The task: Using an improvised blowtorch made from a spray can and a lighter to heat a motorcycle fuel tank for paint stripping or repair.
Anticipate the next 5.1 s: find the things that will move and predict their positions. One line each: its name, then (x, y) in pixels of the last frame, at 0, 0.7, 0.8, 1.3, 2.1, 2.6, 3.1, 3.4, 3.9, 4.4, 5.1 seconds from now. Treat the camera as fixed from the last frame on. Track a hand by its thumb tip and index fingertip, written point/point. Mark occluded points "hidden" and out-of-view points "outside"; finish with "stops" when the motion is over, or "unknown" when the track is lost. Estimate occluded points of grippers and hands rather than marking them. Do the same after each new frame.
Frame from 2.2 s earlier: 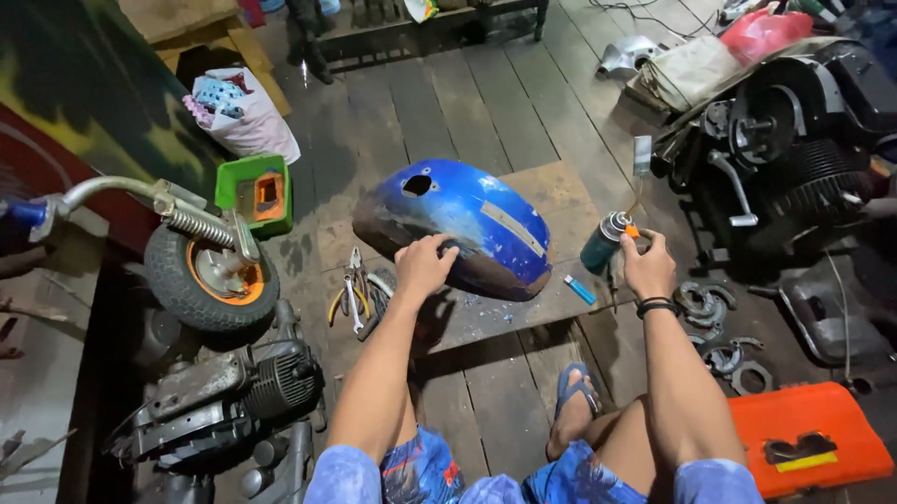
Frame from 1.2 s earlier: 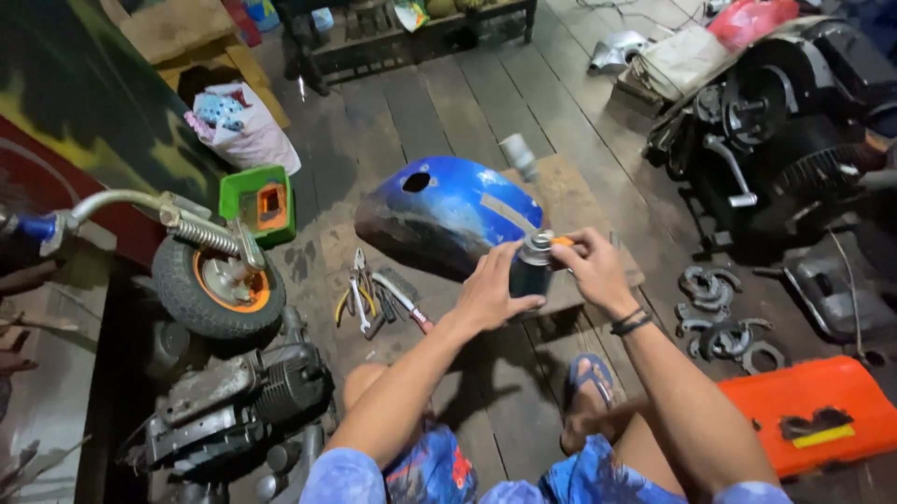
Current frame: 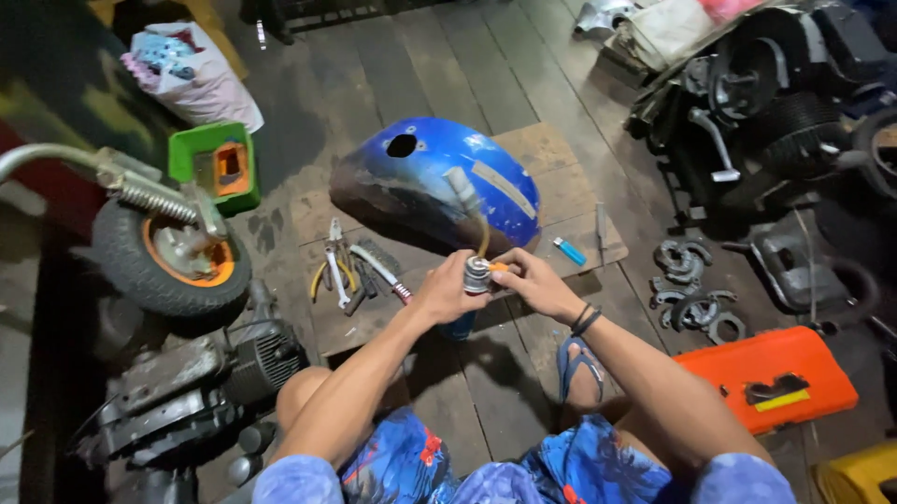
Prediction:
blue gas can blowtorch with orange knob: (475, 276) (478, 272) (479, 271) (465, 257) (531, 324) (494, 259) (482, 269) (473, 271) (466, 260) (466, 259) (471, 266)
small blue lighter: (569, 251) (561, 250) (558, 250) (597, 173) (584, 247) (555, 266) (526, 264) (519, 260) (569, 212) (511, 263) (512, 266)
left hand: (488, 301)/(474, 258) (490, 298)/(477, 254) (491, 298)/(479, 253) (482, 283)/(463, 240) (540, 352)/(537, 299) (522, 283)/(493, 244) (501, 296)/(480, 252) (493, 296)/(471, 254) (487, 283)/(461, 241) (488, 284)/(464, 244) (491, 293)/(469, 251)
right hand: (489, 273)/(490, 263) (569, 265)/(556, 239) (571, 261)/(559, 238) (600, 193)/(624, 134) (577, 256)/(576, 238) (527, 266)/(533, 230) (501, 264)/(503, 247) (494, 267)/(497, 242) (552, 200)/(572, 160) (491, 258)/(484, 242) (496, 265)/(495, 250)

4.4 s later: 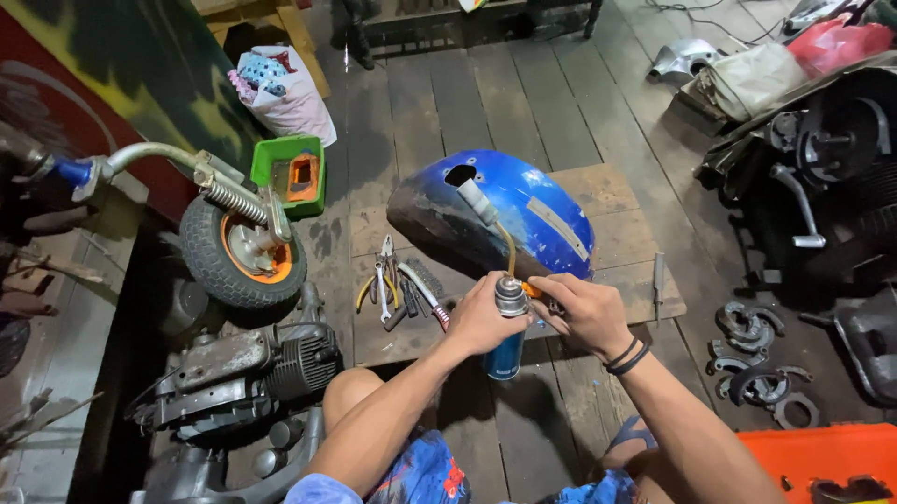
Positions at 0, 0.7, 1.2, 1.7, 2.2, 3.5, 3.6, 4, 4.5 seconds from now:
blue gas can blowtorch with orange knob: (510, 297) (514, 304) (514, 306) (537, 349) (547, 383) (547, 387) (547, 387) (544, 358) (522, 300)
small blue lighter: (555, 308) (556, 311) (557, 311) (604, 275) (583, 262) (592, 274) (591, 275) (595, 269) (562, 295)
left hand: (529, 325)/(509, 280) (531, 335)/(514, 288) (530, 338)/(516, 291) (543, 384)/(549, 332) (549, 416)/(556, 373) (547, 423)/(558, 384) (546, 424)/(559, 385) (552, 394)/(554, 352) (545, 327)/(525, 292)
right hand: (536, 299)/(530, 282) (540, 306)/(540, 292) (539, 309)/(542, 294) (608, 240)/(600, 244) (580, 246)/(573, 264) (590, 253)/(589, 274) (589, 252)/(589, 271) (595, 250)/(590, 268) (540, 295)/(543, 277)

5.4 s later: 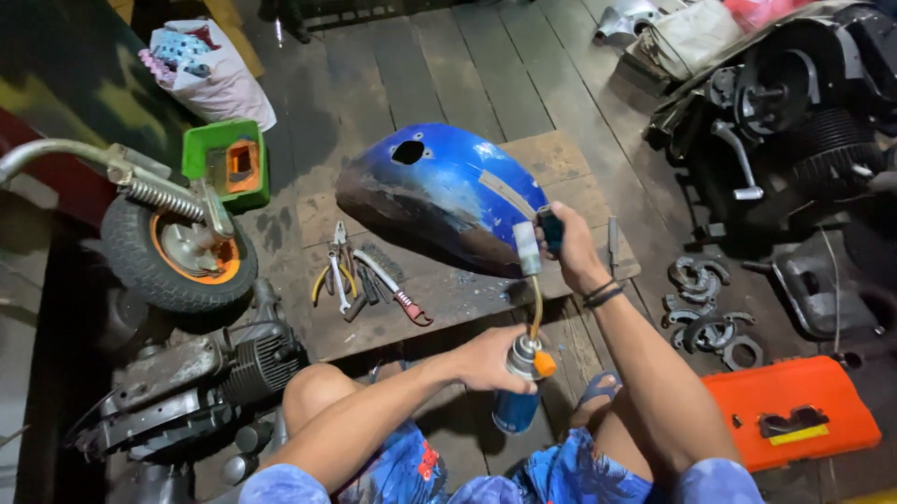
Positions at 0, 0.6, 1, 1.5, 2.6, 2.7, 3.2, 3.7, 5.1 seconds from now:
blue gas can blowtorch with orange knob: (526, 357) (524, 364) (520, 363) (520, 365) (522, 349) (521, 341) (514, 311) (535, 296) (648, 287)
small blue lighter: (551, 228) (532, 228) (531, 233) (535, 234) (572, 246) (577, 258) (585, 242) (585, 242) (580, 284)
left hand: (532, 393)/(536, 347) (530, 399)/(541, 358) (527, 400)/(537, 359) (528, 399)/(536, 361) (529, 384)/(529, 343) (531, 375)/(529, 334) (527, 341)/(521, 303) (555, 325)/(538, 281) (564, 292)/(561, 283)
right hand: (552, 203)/(535, 220) (525, 214)/(523, 236) (528, 215)/(520, 236) (534, 211)/(527, 235) (571, 255)/(578, 249) (580, 264)/(582, 256) (591, 248)/(603, 232) (531, 355)/(527, 304) (640, 317)/(657, 288)

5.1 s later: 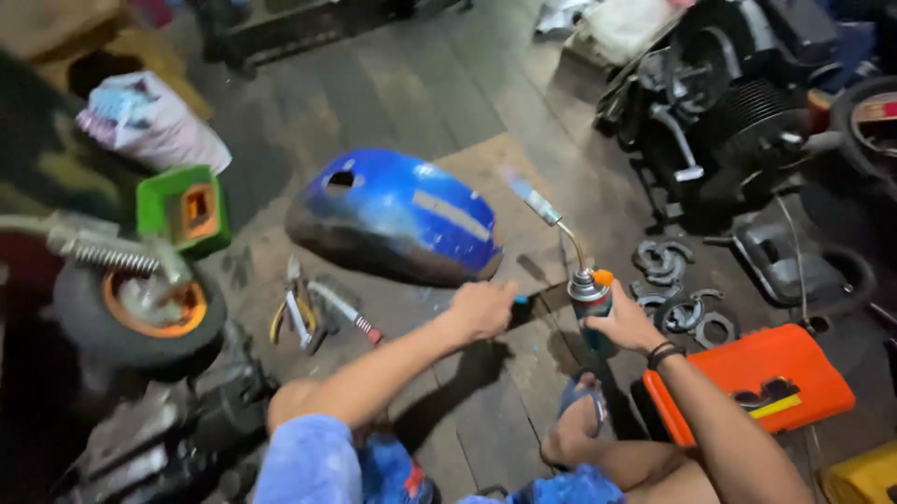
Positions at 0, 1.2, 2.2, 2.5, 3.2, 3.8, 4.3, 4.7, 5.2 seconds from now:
blue gas can blowtorch with orange knob: (587, 288) (535, 328) (545, 336) (561, 320) (572, 310) (575, 307) stops
small blue lighter: (519, 300) (549, 342) (532, 331) (388, 275) (308, 278) (319, 270) stops
left hand: (506, 309)/(503, 300) (542, 331)/(549, 324) (525, 335)/(537, 312) (419, 270)/(404, 263) (324, 257)/(314, 296) (334, 249)/(332, 287) (337, 249)/(338, 286) stops
right hand: (584, 320)/(596, 288) (537, 371)/(547, 328) (545, 373)/(555, 331) (564, 356)/(574, 318) (580, 348)/(587, 308) (586, 344)/(588, 303) stops

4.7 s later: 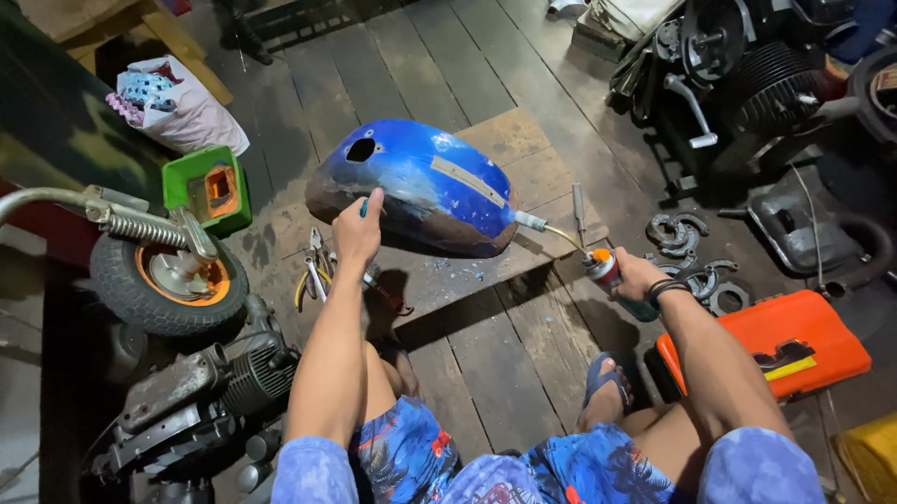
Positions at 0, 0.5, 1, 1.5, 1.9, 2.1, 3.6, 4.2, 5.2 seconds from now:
right hand: (606, 301)/(611, 258) (611, 302)/(614, 259) (611, 303)/(618, 267) stops

